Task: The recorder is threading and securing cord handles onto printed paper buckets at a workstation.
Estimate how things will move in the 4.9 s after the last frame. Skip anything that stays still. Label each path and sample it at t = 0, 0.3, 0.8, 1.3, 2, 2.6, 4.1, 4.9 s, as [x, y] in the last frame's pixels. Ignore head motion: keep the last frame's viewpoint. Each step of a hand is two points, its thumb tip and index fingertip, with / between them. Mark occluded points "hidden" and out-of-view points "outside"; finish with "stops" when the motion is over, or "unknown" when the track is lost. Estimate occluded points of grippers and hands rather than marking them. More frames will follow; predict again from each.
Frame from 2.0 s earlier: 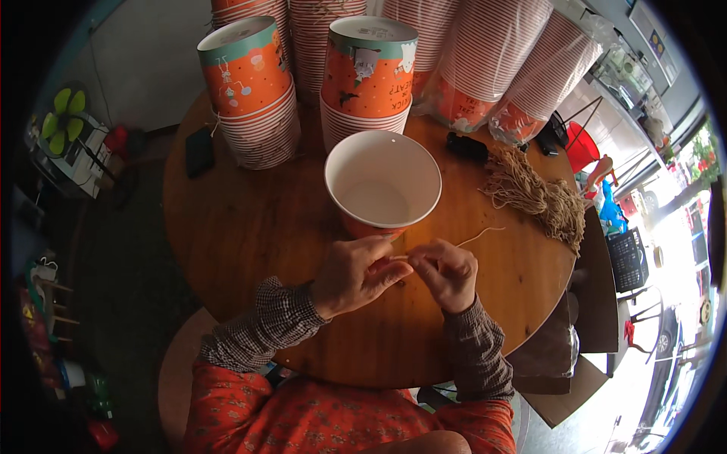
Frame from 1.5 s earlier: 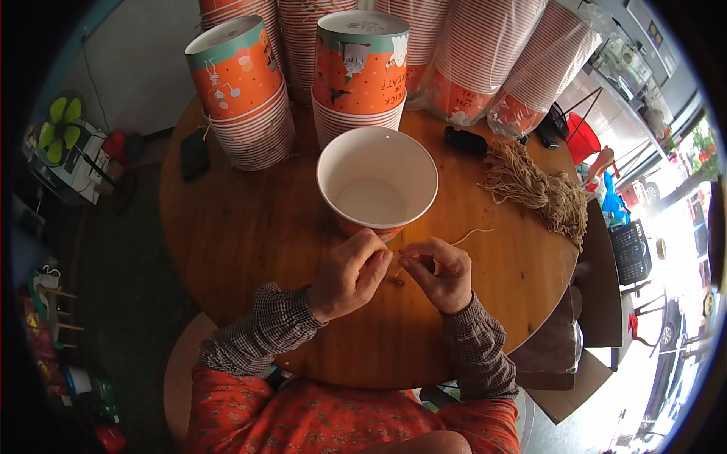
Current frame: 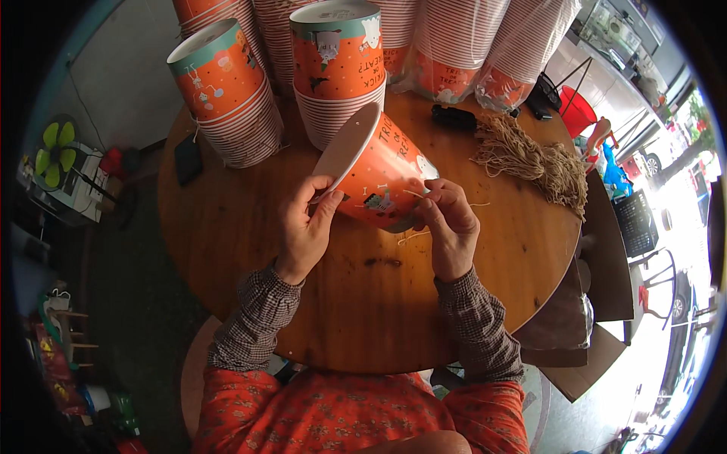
orange printed paper bucket: [374, 168] [370, 170] [356, 166] [357, 167] [359, 175] [362, 178] [362, 181] [297, 208]
tan twine cord: [426, 232] [420, 233] [434, 221] [420, 232] [408, 238] [411, 238] [412, 239] [385, 242]
left hand: [340, 193]/[335, 184] [344, 202]/[342, 188] [347, 211]/[347, 180] [342, 209]/[346, 180] [355, 226]/[361, 203] [362, 231]/[367, 208] [371, 236]/[375, 219] [339, 201]/[342, 194]
right hand: [425, 202]/[424, 199] [415, 201]/[413, 196] [403, 207]/[406, 201] [365, 246]/[362, 237] [357, 274]/[352, 266] [361, 280]/[358, 264] [393, 228]/[396, 220] [393, 222]/[393, 209]

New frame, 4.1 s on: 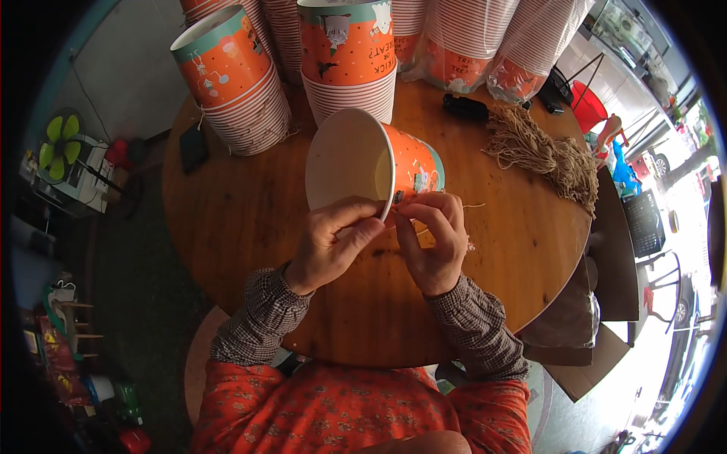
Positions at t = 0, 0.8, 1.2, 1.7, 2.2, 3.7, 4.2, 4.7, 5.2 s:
orange printed paper bucket: [371, 169] [302, 196] [340, 166] [340, 166] [340, 166] [363, 172] [344, 176] stops
tan twine cord: [421, 230] [394, 232] [418, 192] [414, 186] [416, 192] [421, 187] [416, 186] [409, 197] [407, 189]
left hand: [379, 226]/[384, 208] [347, 189]/[350, 182] [378, 149]/[379, 146] [396, 158]/[399, 151] [407, 178]/[409, 177] [405, 175]/[407, 179] [405, 167]/[405, 171] [406, 170]/[415, 173] [396, 161]/[402, 159]
right hand: [402, 218]/[406, 210] [402, 213]/[402, 199] [407, 160]/[405, 152] [403, 156]/[405, 153] [411, 156]/[412, 152] [439, 153]/[438, 149] [434, 173]/[432, 165] [412, 163]/[412, 154] [412, 166]/[414, 158]

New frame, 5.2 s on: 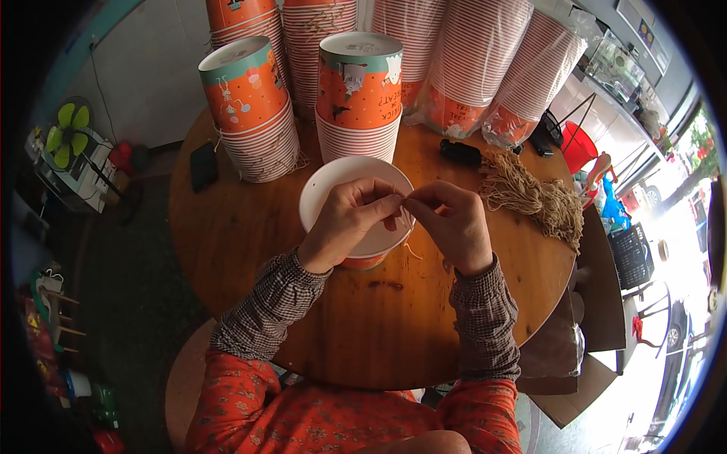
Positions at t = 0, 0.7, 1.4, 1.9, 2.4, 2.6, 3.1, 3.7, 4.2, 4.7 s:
orange printed paper bucket: [357, 211] [357, 211] [357, 211] [357, 211] [357, 211] [357, 211] [357, 211] [357, 211] [356, 213] [378, 205]
tan twine cord: [406, 227] [404, 230] [403, 217] [403, 220] [415, 225] [414, 216] [413, 222] [412, 230] [470, 222] [462, 227]
left hand: [398, 202]/[403, 200] [401, 206]/[399, 199] [388, 188]/[401, 192] [397, 200]/[400, 198] [401, 199]/[408, 209] [400, 198]/[405, 208] [405, 206]/[408, 213] [414, 217]/[417, 216] [403, 238]/[401, 235] [384, 247]/[386, 246]
right hand: [412, 207]/[413, 200] [414, 204]/[415, 199] [416, 197]/[417, 191] [415, 203]/[419, 200] [425, 201]/[425, 200] [429, 199]/[429, 199] [429, 188]/[428, 190] [425, 198]/[419, 191] [548, 174]/[550, 163] [548, 177]/[549, 164]

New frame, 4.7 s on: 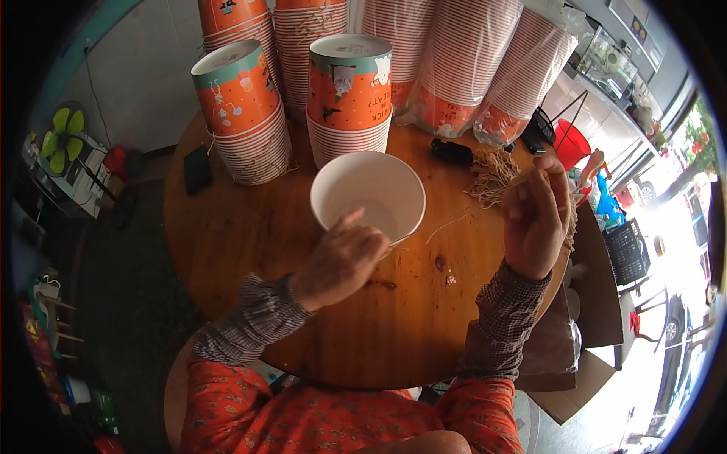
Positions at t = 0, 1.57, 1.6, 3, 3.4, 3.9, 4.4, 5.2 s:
orange printed paper bucket: [367, 203] [343, 205] [343, 205] [343, 205] [355, 199] [372, 200] [374, 203] [352, 207]
tan twine cord: [451, 222] [411, 194] [409, 192] [415, 224] [390, 213] [393, 219] [396, 226] [392, 243]
left hand: [374, 245]/[377, 244] [391, 181]/[399, 222] [390, 184]/[395, 218] [408, 224]/[390, 207] [385, 212]/[383, 202] [383, 214]/[387, 205] [390, 224]/[395, 213] [392, 220]/[393, 216]
right hand: [536, 170]/[537, 157] [474, 170]/[461, 180] [465, 172]/[453, 176] [436, 197]/[433, 199] [427, 201]/[421, 200] [427, 204]/[421, 203] [420, 207]/[417, 206] [406, 220]/[403, 220]

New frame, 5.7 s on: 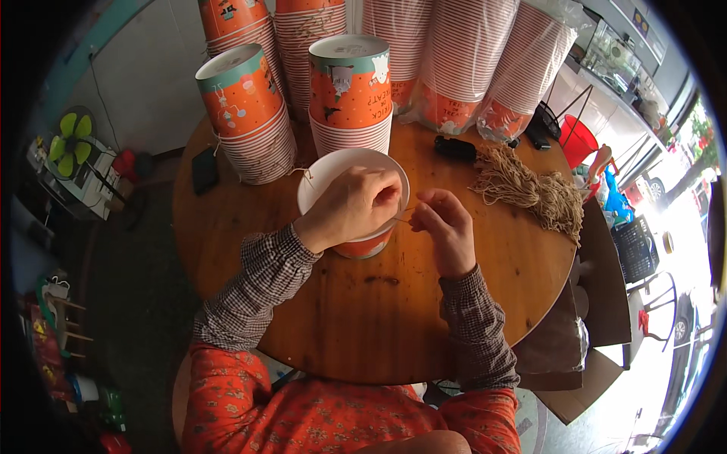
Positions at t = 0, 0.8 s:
tan twine cord: [401, 220] [412, 205]
left hand: [393, 195]/[390, 190] [415, 227]/[412, 211]

